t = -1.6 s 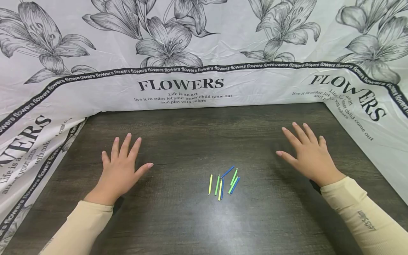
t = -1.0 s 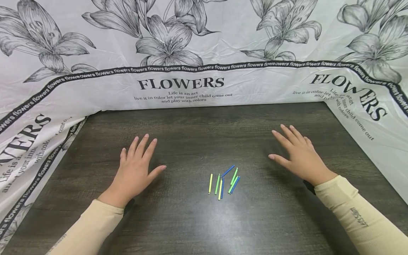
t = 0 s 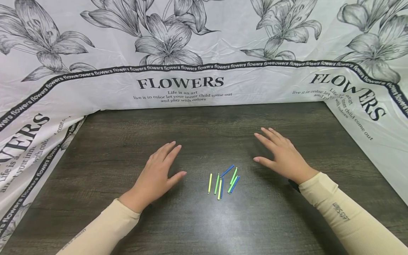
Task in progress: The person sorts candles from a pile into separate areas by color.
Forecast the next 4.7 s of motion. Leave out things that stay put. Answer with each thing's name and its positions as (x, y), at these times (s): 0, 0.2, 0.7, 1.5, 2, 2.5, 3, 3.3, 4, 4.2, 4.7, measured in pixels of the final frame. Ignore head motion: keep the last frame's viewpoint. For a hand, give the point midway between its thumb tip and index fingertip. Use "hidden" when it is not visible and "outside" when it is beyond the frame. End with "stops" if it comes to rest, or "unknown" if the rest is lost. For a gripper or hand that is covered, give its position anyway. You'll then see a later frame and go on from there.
left hand: (180, 160) (185, 163) (194, 168) (202, 171) (206, 173) (213, 177) (216, 179) (216, 180) (215, 181) (217, 183) (218, 185)
right hand: (254, 147) (252, 148) (245, 151) (233, 157) (234, 166) (234, 171) (233, 173) (233, 174) stops

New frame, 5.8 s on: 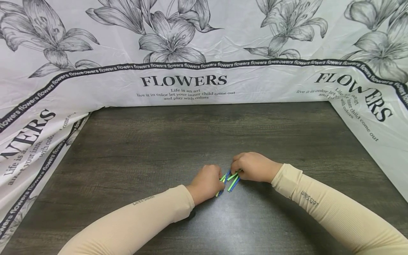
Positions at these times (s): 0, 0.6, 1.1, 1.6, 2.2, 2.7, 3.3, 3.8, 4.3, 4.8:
green candle: (234, 176) (234, 175) (233, 170) (232, 157) (225, 146) (220, 137) stops
right hand: (235, 176) (236, 176) (237, 170) (235, 159) (226, 148) (222, 138) (221, 135) stops

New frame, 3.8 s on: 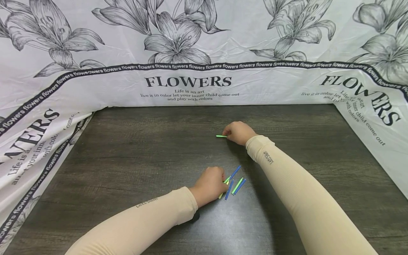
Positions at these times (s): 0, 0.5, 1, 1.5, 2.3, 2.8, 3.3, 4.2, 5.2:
green candle: (226, 181) (226, 181) (226, 181) (226, 181) (225, 181) (224, 182) (223, 183) (226, 178) (222, 155)
left hand: (222, 187) (221, 187) (221, 187) (222, 187) (221, 187) (219, 188) (218, 189) (222, 184) (218, 158)
right hand: (224, 137) (224, 137) (223, 136) (224, 136) (226, 144) (228, 160) (233, 176) (238, 183) (237, 183)

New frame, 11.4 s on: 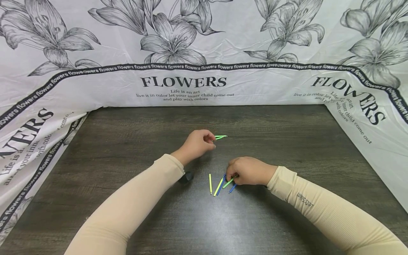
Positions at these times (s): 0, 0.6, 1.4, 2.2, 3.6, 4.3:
left hand: (214, 144) (206, 158) (208, 174) (210, 179) stops

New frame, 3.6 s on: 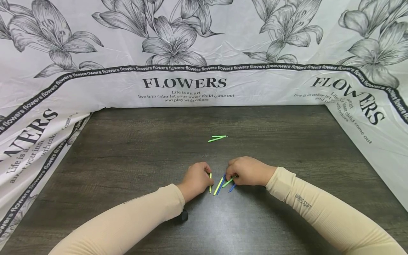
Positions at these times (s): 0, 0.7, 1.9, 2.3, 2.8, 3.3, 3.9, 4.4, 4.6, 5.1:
green candle: (229, 182) (229, 181) (224, 153) (222, 147) (221, 144) (220, 142) stops
right hand: (230, 182) (232, 182) (228, 154) (225, 149) (223, 145) (222, 144) stops

